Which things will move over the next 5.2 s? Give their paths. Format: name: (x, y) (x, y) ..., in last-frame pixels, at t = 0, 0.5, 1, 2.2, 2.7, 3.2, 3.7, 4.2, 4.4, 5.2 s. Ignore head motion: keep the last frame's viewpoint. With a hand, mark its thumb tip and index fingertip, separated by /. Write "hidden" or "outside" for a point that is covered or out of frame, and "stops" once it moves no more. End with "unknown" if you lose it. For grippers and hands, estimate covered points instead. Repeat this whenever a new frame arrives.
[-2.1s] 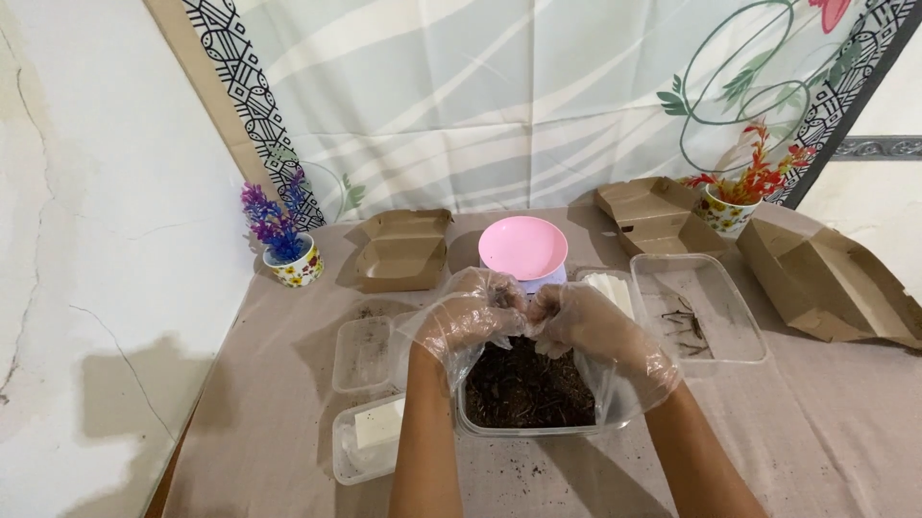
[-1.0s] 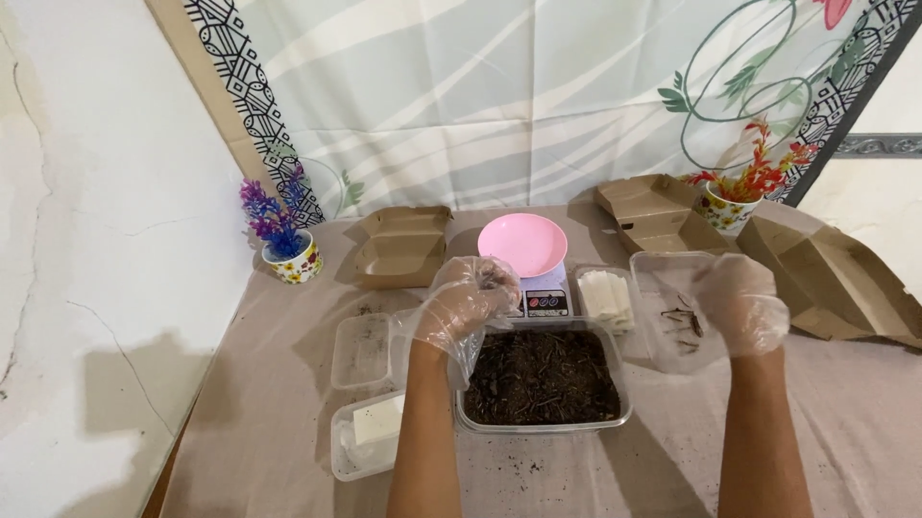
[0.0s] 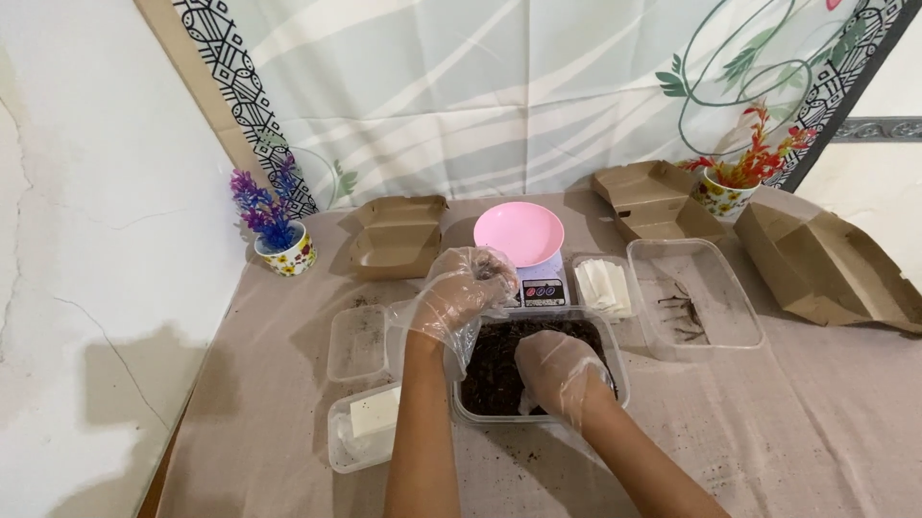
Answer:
left hand: (516, 283)/(512, 274) (513, 286)/(513, 278) (522, 293)/(521, 282) (525, 318)/(531, 310) (505, 310)/(508, 313) (502, 303)/(509, 305) (505, 301)/(512, 297) (509, 301)/(519, 303) (514, 303)/(525, 308) (514, 316)/(515, 313)
right hand: (530, 387)/(551, 395) (542, 386)/(554, 384) (547, 343)/(547, 348) (539, 314)/(535, 312) (540, 350)/(541, 359) (542, 339)/(547, 341) (534, 344)/(542, 348) (510, 347)/(521, 348) (528, 326)/(526, 324) (545, 365)/(560, 359)

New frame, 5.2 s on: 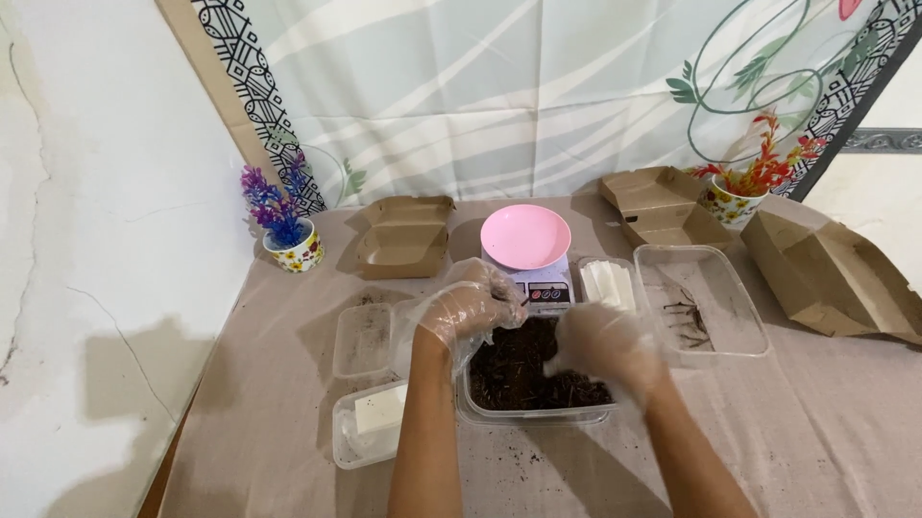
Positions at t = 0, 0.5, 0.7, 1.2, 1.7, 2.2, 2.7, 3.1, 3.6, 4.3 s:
thin brown earthworm: hidden hidden hidden (537, 303) (538, 295) (534, 295) (532, 286) stops
left hand: (520, 318)/(520, 314) (521, 317)/(525, 305) (526, 324)/(530, 308) (537, 304)/(534, 292) (536, 292)/(527, 280) (545, 295)/(536, 282) (534, 289)/(527, 274) (532, 287)/(528, 273) (529, 297)/(533, 281) (539, 297)/(539, 281)
right hand: (549, 368)/(564, 362) (557, 376)/(569, 363) (541, 353)/(556, 356) (547, 312)/(543, 315) (552, 307)/(549, 308) (542, 290)/(538, 295) (535, 281)/(536, 288) (528, 298)/(535, 294) (532, 290)/(542, 284) (529, 276)/(541, 273)

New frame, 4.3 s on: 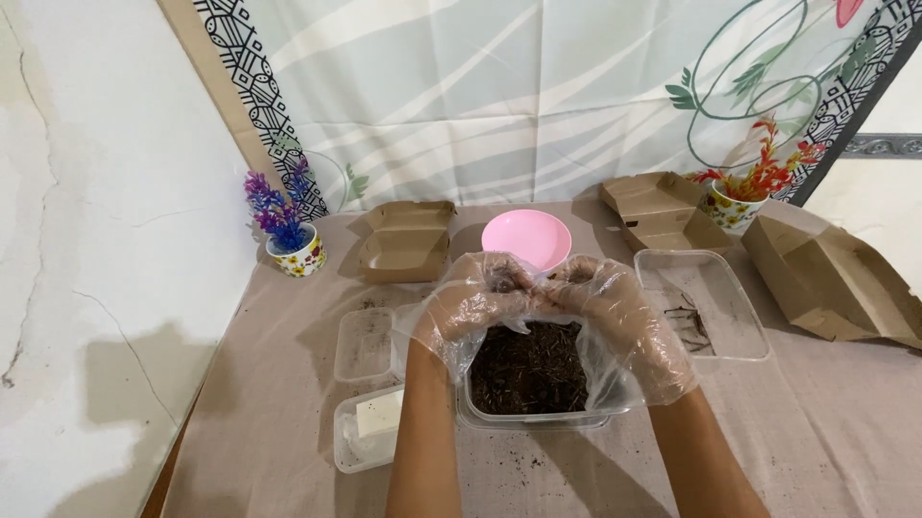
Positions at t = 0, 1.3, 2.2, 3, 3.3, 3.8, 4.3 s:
left hand: (541, 300)/(540, 285) (511, 293)/(514, 279) (523, 293)/(525, 279) (543, 294)/(543, 287) (540, 281)/(541, 278) (527, 281)/(528, 273) (516, 286)/(527, 286)
right hand: (531, 279)/(543, 276) (550, 300)/(540, 283) (530, 291)/(528, 284) (532, 303)/(535, 297) (541, 294)/(543, 284) (560, 285)/(562, 280) (680, 289)/(681, 295)

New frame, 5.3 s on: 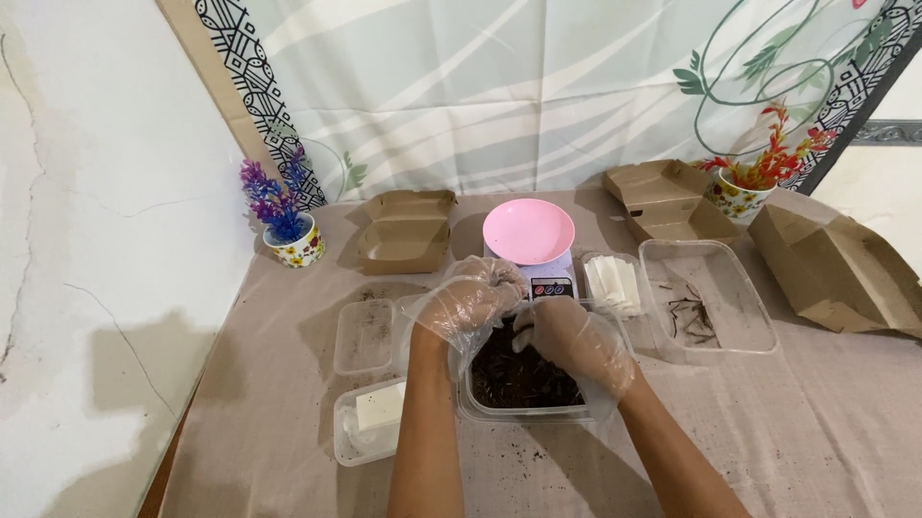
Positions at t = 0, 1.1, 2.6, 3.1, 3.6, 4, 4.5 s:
left hand: (520, 289)/(522, 295) (519, 290)/(521, 291) (511, 286)/(511, 278) (534, 296)/(535, 292) (549, 325)/(546, 311) (543, 321)/(540, 312) (534, 301)/(528, 304)
right hand: (522, 336)/(529, 334) (511, 326)/(536, 335) (564, 359)/(587, 352) (574, 336)/(553, 322) (553, 328)/(540, 317) (563, 327)/(550, 321) (551, 308)/(545, 309)

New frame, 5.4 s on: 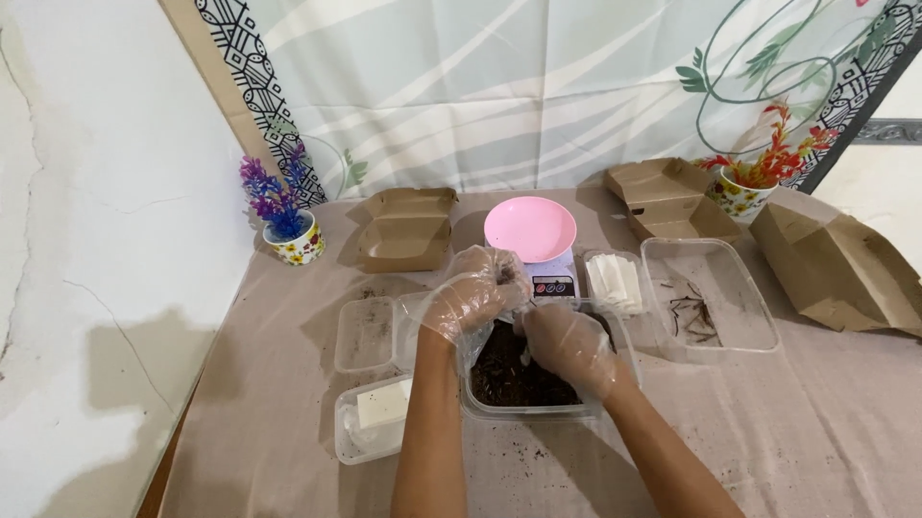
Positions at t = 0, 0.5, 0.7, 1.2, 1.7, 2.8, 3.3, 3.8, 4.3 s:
thin brown earthworm: hidden hidden hidden hidden hidden hidden (546, 307) (538, 290) (537, 287)
left hand: (524, 294)/(521, 293) (519, 290)/(519, 287) (526, 288)/(528, 280) (532, 295)/(533, 275) (531, 292)/(536, 272) (535, 300)/(541, 283) (533, 301)/(541, 278) (540, 284)/(537, 270) (538, 275)/(533, 268)
right hand: (538, 346)/(522, 347) (576, 329)/(558, 330) (575, 340)/(562, 340) (564, 341)/(563, 347) (556, 326)/(551, 326) (576, 357)/(573, 354) (564, 317)/(554, 318) (552, 292)/(545, 292) (556, 311)/(545, 298)

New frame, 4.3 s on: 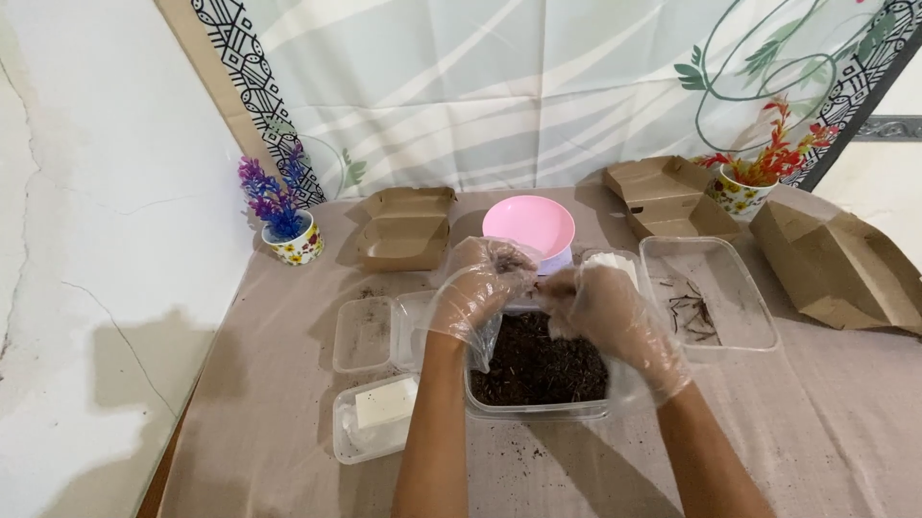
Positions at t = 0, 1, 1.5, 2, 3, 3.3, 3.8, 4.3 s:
thin brown earthworm: (534, 286) (540, 276) (600, 266) hidden hidden hidden hidden hidden
left hand: (536, 274)/(530, 267) (541, 276)/(536, 262) (544, 281)/(538, 266) (526, 276)/(528, 271) (525, 302)/(530, 293) (543, 317)/(543, 304) (538, 320)/(544, 313) (530, 309)/(538, 305)
right hand: (554, 310)/(543, 297) (552, 310)/(539, 278) (618, 265)/(607, 256) (649, 307)/(658, 310) (557, 354)/(555, 356) (548, 323)/(536, 318) (539, 319)/(538, 317) (552, 328)/(553, 325)

